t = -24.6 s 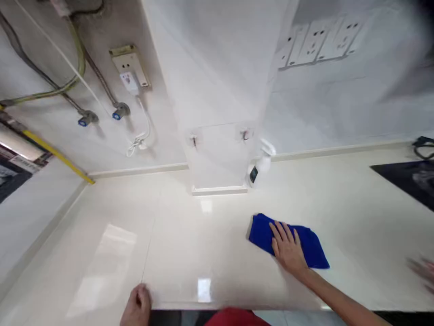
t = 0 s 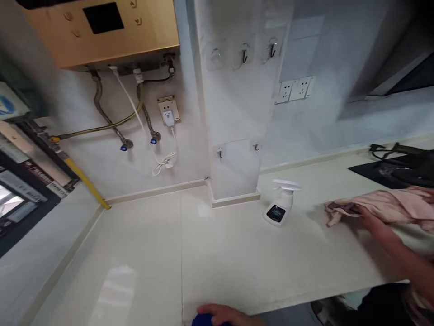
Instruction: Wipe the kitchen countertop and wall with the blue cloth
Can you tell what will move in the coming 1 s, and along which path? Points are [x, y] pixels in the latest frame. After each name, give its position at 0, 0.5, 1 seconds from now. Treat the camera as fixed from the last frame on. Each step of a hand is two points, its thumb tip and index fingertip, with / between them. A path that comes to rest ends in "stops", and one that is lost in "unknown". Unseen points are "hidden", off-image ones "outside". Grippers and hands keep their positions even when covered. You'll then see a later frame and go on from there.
blue cloth: [203, 321] [181, 263] [195, 287]
right hand: [212, 323]/[198, 306] [190, 255]/[182, 246] [202, 263]/[198, 252]

